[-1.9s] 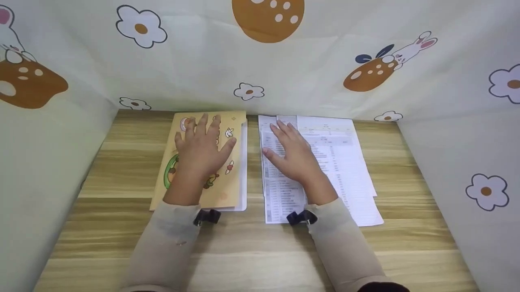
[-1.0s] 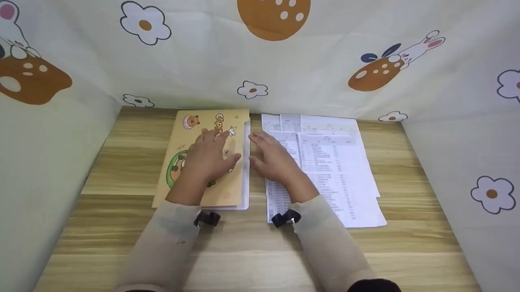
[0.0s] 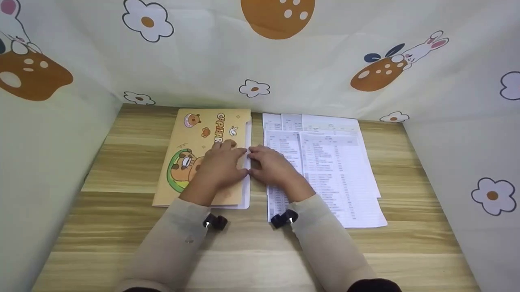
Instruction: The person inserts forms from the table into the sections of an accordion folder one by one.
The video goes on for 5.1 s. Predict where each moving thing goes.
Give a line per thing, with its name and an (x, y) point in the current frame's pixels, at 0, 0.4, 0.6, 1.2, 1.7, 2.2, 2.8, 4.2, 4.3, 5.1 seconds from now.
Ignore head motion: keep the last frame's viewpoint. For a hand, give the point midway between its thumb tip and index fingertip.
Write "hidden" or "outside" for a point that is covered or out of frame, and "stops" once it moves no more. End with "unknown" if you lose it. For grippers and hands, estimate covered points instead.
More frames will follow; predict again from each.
yellow cartoon accordion folder: (206, 157) (206, 157) (207, 156) (207, 156) (207, 156) (207, 156) (206, 154) (213, 160) stops
left hand: (245, 162) (246, 162) (245, 160) (245, 158) (244, 157) (243, 153) (241, 143) (214, 116) (210, 114) (208, 114)
right hand: (245, 165) (244, 164) (244, 164) (244, 165) (244, 165) (244, 165) (245, 165) (249, 166) (249, 166) (256, 154)

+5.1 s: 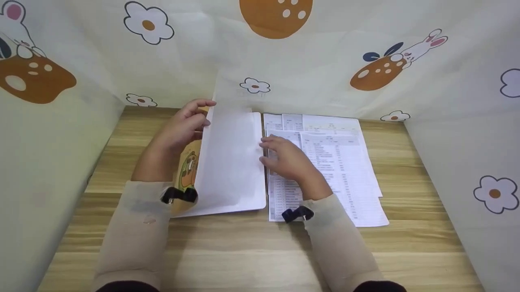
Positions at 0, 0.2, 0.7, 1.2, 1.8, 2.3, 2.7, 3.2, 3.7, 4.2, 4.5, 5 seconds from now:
yellow cartoon accordion folder: (218, 161) (220, 160) (229, 159) (234, 158) stops
white form with gray table: (340, 177) (340, 177) (340, 177) (340, 177) (340, 177) (340, 177) (337, 176) (338, 175) (334, 172) (328, 159) (327, 144) (320, 132)
right hand: (256, 154) (262, 149) (289, 142) (324, 145) (351, 157) (352, 167) (354, 167) (355, 167) (361, 161) (360, 147) (362, 139) (364, 121)

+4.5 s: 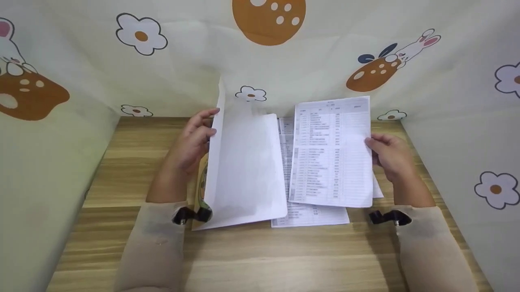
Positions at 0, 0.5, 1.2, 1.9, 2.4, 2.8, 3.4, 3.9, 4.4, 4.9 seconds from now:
yellow cartoon accordion folder: (237, 167) (237, 168) (254, 167) (258, 179) (253, 182) (252, 182) (253, 179) (254, 180) (255, 180) (286, 179)
white form with gray table: (331, 152) (330, 144) (328, 125) (316, 138) (305, 146) (295, 150) (283, 155) (277, 157) (277, 159) (271, 156)
left hand: (213, 122) (213, 123) (235, 123) (258, 131) (260, 132) (261, 131) (261, 132) (262, 132) (263, 133) (259, 131)
right hand: (361, 141) (362, 123) (364, 105) (345, 111) (328, 119) (315, 123) (294, 135) (286, 139) (286, 141) (310, 139)

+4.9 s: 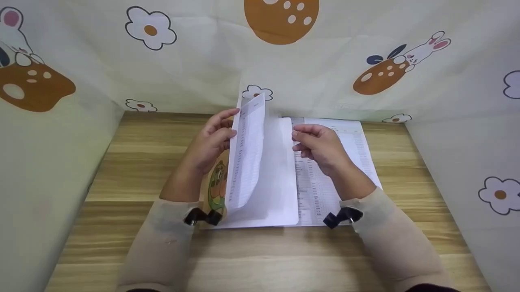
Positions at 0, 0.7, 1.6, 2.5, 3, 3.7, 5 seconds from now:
white form with gray table: (312, 181) (312, 181) (312, 181) (315, 180) (316, 180) (322, 175) (357, 150)
right hand: (290, 134) (327, 151) (333, 172) (331, 177) (334, 174) (344, 168) (388, 148)

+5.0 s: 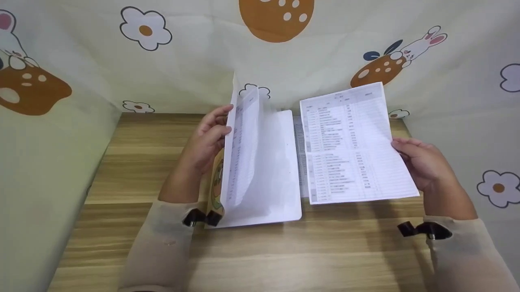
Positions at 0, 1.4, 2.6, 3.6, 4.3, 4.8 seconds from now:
yellow cartoon accordion folder: (258, 172) (227, 176) stops
white form with gray table: (353, 146) (308, 139) (280, 153) (271, 157) stops
right hand: (386, 144) (348, 134) (308, 141) (285, 149) (280, 151) (277, 153)

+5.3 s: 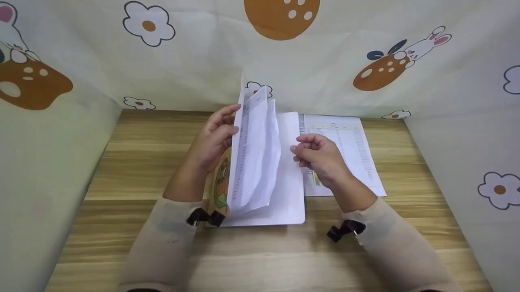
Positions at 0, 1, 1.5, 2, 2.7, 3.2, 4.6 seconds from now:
right hand: (291, 148) (355, 137) (364, 138) (360, 145) (358, 150) (359, 151) (374, 149)

